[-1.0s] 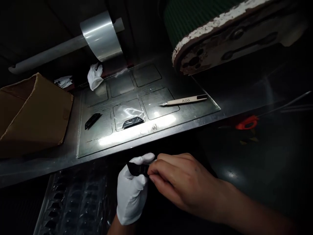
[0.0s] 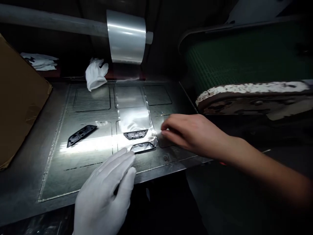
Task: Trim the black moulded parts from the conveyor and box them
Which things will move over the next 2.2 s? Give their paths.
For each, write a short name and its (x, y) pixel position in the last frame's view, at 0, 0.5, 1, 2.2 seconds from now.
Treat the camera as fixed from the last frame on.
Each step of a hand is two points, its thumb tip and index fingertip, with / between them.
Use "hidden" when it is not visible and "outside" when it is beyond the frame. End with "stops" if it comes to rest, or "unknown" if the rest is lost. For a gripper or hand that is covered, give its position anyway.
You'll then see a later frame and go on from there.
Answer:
cream utility knife marked A06: (189, 132) (186, 130) (134, 135) (258, 156)
black moulded part: (143, 148) (143, 148) (143, 148) (128, 230)
left hand: (133, 170)/(135, 154) (121, 148)/(121, 133) (124, 145)/(128, 134) outside
right hand: (164, 134)/(164, 132) (185, 135)/(181, 128) (147, 136)/(136, 136) outside/(153, 220)

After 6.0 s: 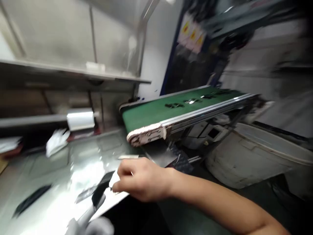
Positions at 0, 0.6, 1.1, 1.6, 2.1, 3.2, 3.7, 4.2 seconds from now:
cream utility knife marked A06: (129, 157) (129, 157) (129, 157) (129, 157) (129, 157) (129, 157) (129, 157) (137, 157)
black moulded part: (102, 188) outside (120, 233) (122, 220) outside hidden hidden outside
black plastic sprue: (112, 189) outside (130, 226) (134, 214) (123, 223) hidden hidden hidden
right hand: (123, 179)/(118, 176) (131, 232)/(124, 234) (130, 225)/(129, 234) (128, 221)/(125, 217) (125, 230)/(119, 220) unknown

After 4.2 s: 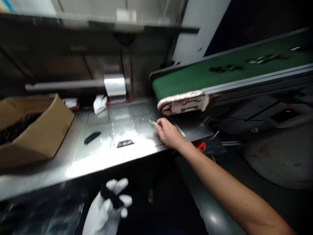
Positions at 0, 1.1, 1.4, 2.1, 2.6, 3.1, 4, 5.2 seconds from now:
cream utility knife marked A06: (166, 127) (155, 182) (156, 181) (156, 188) (157, 189) (157, 176) (154, 176) (154, 184)
black moulded part: (112, 196) (152, 181) (154, 178) (154, 181) (150, 180) (153, 183) (147, 180) (144, 177)
left hand: (112, 192)/(115, 180) (148, 180)/(156, 171) (151, 179)/(159, 169) (151, 179)/(160, 173) (145, 178)/(154, 171) (154, 182)/(158, 176) (148, 178)/(151, 170) (145, 177)/(145, 169)
right hand: (158, 128)/(156, 125) (161, 181)/(153, 178) (162, 180)/(155, 179) (164, 186)/(156, 182) (166, 187)/(156, 180) (163, 172)/(154, 166) (160, 173)/(164, 181) (163, 181)/(165, 185)

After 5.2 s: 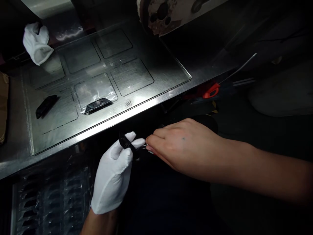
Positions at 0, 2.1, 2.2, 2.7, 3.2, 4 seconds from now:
red air blow gun: (211, 91) (187, 144) (182, 147) (221, 128) (211, 92) (213, 88)
cream utility knife marked A06: (147, 146) (160, 70) stops
black moulded part: (128, 146) (139, 142) (136, 144) (134, 150) (107, 147) (84, 91)
left hand: (129, 146)/(131, 134) (134, 139)/(136, 139) (135, 140)/(136, 140) (139, 150)/(139, 142) (96, 150)/(102, 135) (43, 115)/(39, 107)
right hand: (154, 146)/(159, 150) (189, 150)/(188, 149) (183, 149)/(184, 149) (221, 138)/(213, 130) (184, 100)/(187, 108) (93, 89)/(98, 92)

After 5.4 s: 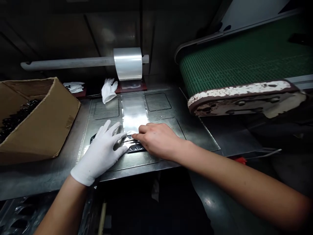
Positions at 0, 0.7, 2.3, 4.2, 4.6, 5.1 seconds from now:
cream utility knife marked A06: (133, 136) (182, 128) (186, 130) stops
black moulded part: (136, 148) (135, 162) hidden hidden hidden hidden
black moulded part: hidden hidden hidden (199, 148) (164, 213) (165, 209)
black plastic sprue: hidden hidden hidden (214, 142) (173, 202) (177, 214)
left hand: (126, 145)/(128, 134) (135, 160)/(140, 166) unknown
right hand: (145, 138)/(137, 137) (191, 138)/(187, 128) (151, 190)/(150, 187) (225, 132)/(226, 134) (174, 202)/(178, 202) (184, 219)/(175, 209)

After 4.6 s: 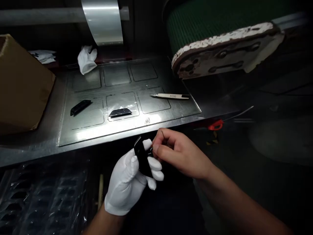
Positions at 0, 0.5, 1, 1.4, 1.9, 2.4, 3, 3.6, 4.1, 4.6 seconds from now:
cream utility knife marked A06: (171, 96) (171, 96) (171, 96) (171, 96) (171, 96) (167, 96) (149, 145) (148, 149) (149, 155) (149, 158)
black moulded part: (142, 157) (143, 154) (144, 166) (127, 162) hidden hidden (143, 148) (142, 153) (142, 157) (143, 159)
black plastic sprue: (151, 150) (153, 156) (156, 157) hidden hidden hidden hidden hidden hidden hidden
left hand: (137, 154)/(149, 142) (126, 151)/(153, 158) (153, 176)/(152, 161) (136, 165)/(140, 153) unknown
right hand: (152, 150)/(156, 149) (159, 159)/(152, 153) (149, 165)/(148, 165) (127, 156)/(133, 160) unknown

